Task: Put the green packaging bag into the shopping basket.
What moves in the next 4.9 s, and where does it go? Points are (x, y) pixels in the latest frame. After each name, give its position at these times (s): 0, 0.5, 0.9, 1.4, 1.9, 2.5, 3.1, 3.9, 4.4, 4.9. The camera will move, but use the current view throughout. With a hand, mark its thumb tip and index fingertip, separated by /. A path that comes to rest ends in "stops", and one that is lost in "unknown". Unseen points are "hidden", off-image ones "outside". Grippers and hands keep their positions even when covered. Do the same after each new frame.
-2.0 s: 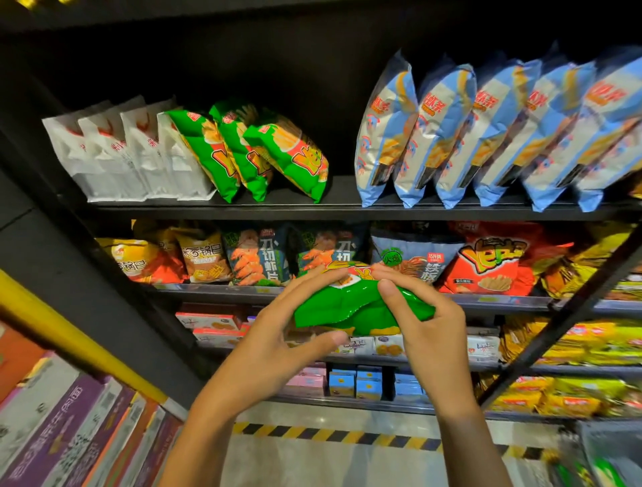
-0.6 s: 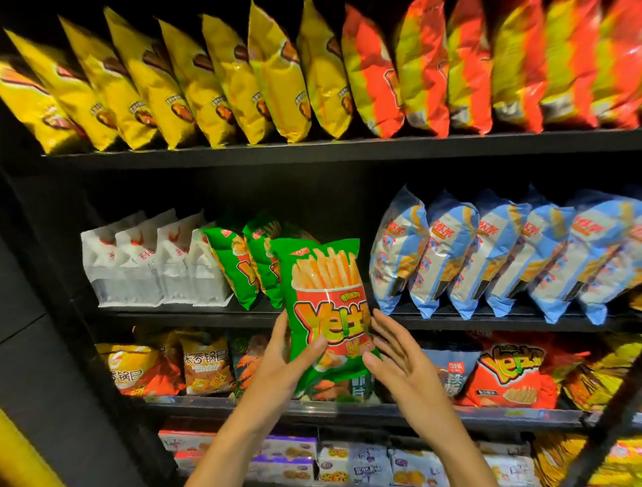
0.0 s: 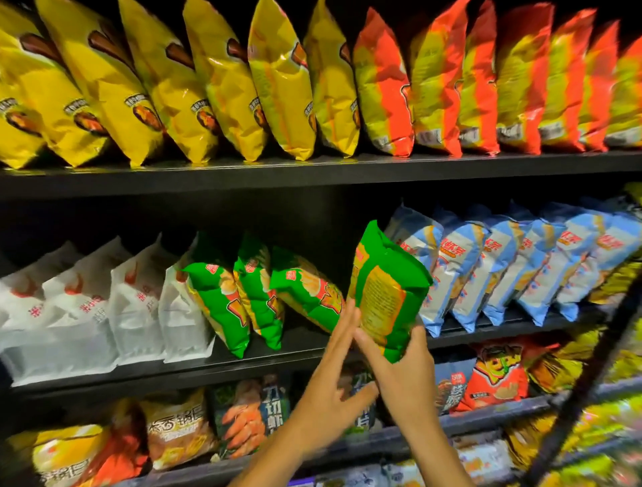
green fries snack bag: (386, 291) (375, 268) (355, 286) (362, 290) (360, 286) stops
green fries snack bag: (308, 289) (309, 292) (305, 289) (307, 274) (311, 280) (285, 302) (314, 422) outside outside outside
left hand: (375, 379)/(356, 313) (333, 306)/(291, 311) (322, 287)/(306, 300) (324, 293)/(294, 290) (320, 300)/(288, 289) (272, 310)/(261, 296) (310, 410)/(282, 375) (245, 482)/(239, 457) outside/(222, 469) outside/(198, 475)
right hand: (358, 334)/(383, 313) (362, 293)/(389, 273) (349, 314)/(380, 286) (353, 308)/(373, 318) (343, 319)/(367, 313) (363, 329)/(365, 305) (322, 425)/(329, 377) (283, 464)/(286, 458) outside/(243, 479) (248, 483)/(226, 479)

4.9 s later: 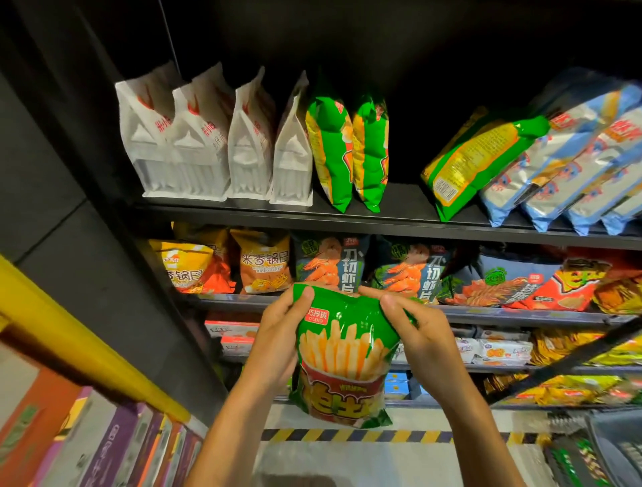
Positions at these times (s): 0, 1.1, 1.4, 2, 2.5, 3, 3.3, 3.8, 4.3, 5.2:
green fries snack bag: (344, 356) (386, 316) (384, 324) (340, 306) (398, 309) (378, 333) (387, 343) (391, 351) (387, 350) (437, 276)
left hand: (310, 290)/(327, 287) (306, 295)/(343, 287) (320, 310)/(356, 301) (309, 314)/(324, 302) (372, 353)/(343, 282) (334, 317)/(350, 299) (361, 338)/(362, 307) (359, 343)/(368, 309) (330, 316)/(357, 309) (400, 297)/(373, 261)
right hand: (383, 298)/(360, 293) (418, 297)/(394, 298) (412, 313)/(383, 309) (378, 331)/(374, 292) (406, 334)/(402, 300) (380, 383)/(382, 319) (405, 342)/(401, 320) (411, 335)/(405, 325) (430, 329)/(402, 324) (444, 319)/(453, 273)

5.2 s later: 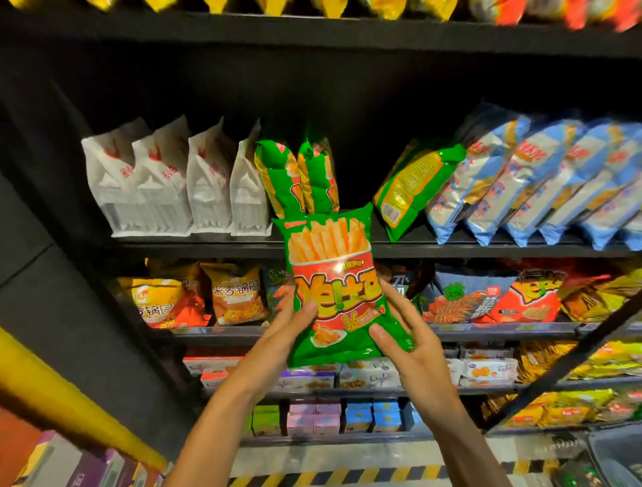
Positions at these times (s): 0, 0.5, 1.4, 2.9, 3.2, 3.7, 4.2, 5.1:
green fries snack bag: (336, 286) (362, 194) (383, 170) (379, 182) stops
green fries snack bag: (318, 176) (318, 176) (318, 176) (317, 168) (326, 168) (340, 185) (370, 300) (384, 402)
left hand: (321, 309)/(315, 281) (379, 231)/(340, 201) (380, 211)/(365, 165) (285, 224)/(298, 189) (290, 223)/(297, 191) (350, 228)/(319, 187) (353, 305)/(347, 284) (364, 373)/(358, 350)
right hand: (372, 330)/(378, 286) (418, 232)/(435, 207) (397, 210)/(433, 194) (308, 199)/(335, 167) (319, 189)/(348, 161) (337, 240)/(375, 196) (433, 271)/(435, 237) (410, 362)/(409, 347)

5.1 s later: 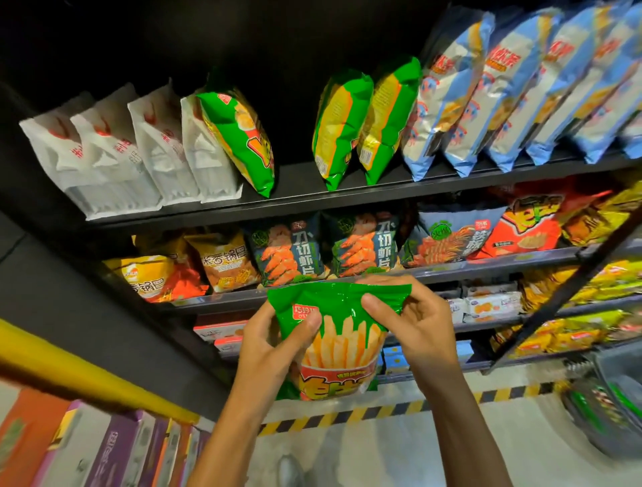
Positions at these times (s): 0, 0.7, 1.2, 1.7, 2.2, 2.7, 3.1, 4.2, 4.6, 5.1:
green fries snack bag: (336, 339) (333, 384) (346, 378) (345, 375) (332, 349) (380, 310) (386, 316) (369, 295) (357, 309) (358, 316)
left hand: (315, 314)/(314, 295) (324, 338)/(333, 327) (312, 320)/(320, 308) (298, 322)/(311, 306) (273, 302)/(287, 277) (308, 309)/(342, 287) (324, 324)/(351, 297) (331, 337)/(305, 268) (333, 332)/(328, 285) (324, 361)/(321, 296)
right hand: (367, 300)/(366, 286) (360, 333)/(346, 321) (377, 326)/(366, 317) (394, 310)/(365, 310) (364, 343)/(370, 280) (410, 307)/(377, 297) (415, 312)/(388, 292) (395, 310)/(390, 279) (389, 349)/(402, 272) (406, 344)/(401, 281)

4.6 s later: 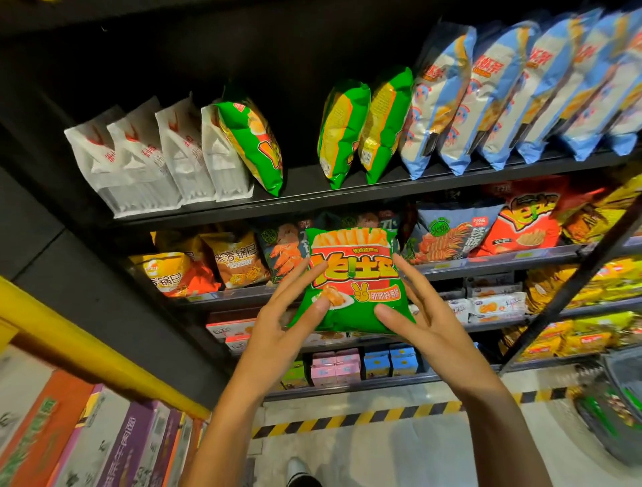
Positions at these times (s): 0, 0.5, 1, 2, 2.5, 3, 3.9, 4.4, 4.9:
green fries snack bag: (353, 281) (354, 289) (354, 298) (267, 155) (281, 93) (303, 114) (285, 106) (289, 105) (291, 104)
left hand: (332, 301)/(328, 263) (323, 324)/(322, 272) (299, 289)/(322, 274) (281, 187)/(281, 171) (309, 139)/(269, 106) (322, 171)/(286, 127) (314, 169)/(307, 127) (316, 167)/(317, 131) (314, 170)/(318, 133)
right hand: (380, 313)/(393, 251) (395, 309)/(392, 258) (409, 281)/(383, 269) (319, 185)/(334, 162) (322, 165)/(360, 143) (329, 160)/(362, 140) (329, 162)/(359, 135) (323, 158)/(360, 129) (325, 165)/(367, 137)

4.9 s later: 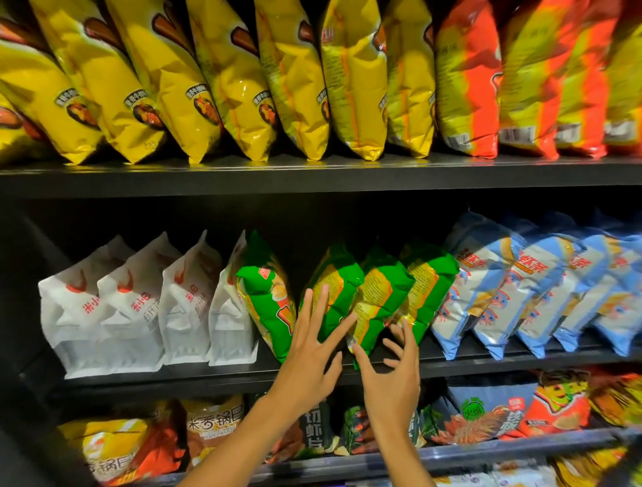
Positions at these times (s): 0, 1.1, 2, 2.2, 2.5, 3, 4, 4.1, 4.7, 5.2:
green fries snack bag: (333, 291) (328, 310) stops
green fries snack bag: (267, 301) (289, 336) (320, 462) (313, 467) outside outside (306, 458) (297, 454) (337, 437) (316, 437)
left hand: (341, 348)/(352, 309) (267, 407)/(253, 350) (300, 455)/(283, 416) (285, 448)/(282, 424) (288, 469)/(288, 434) (290, 467)/(299, 443) (276, 441)/(280, 410) (270, 433)/(265, 391) (256, 442)/(304, 429) (291, 455)/(283, 417)
right hand: (356, 345)/(405, 318) (284, 388)/(322, 341) (336, 429)/(344, 419) (329, 437)/(338, 421) (335, 448)/(327, 429) (336, 451)/(328, 451) (337, 462)/(336, 405) outside/(331, 424) (365, 431)/(339, 436) (335, 456)/(330, 433)

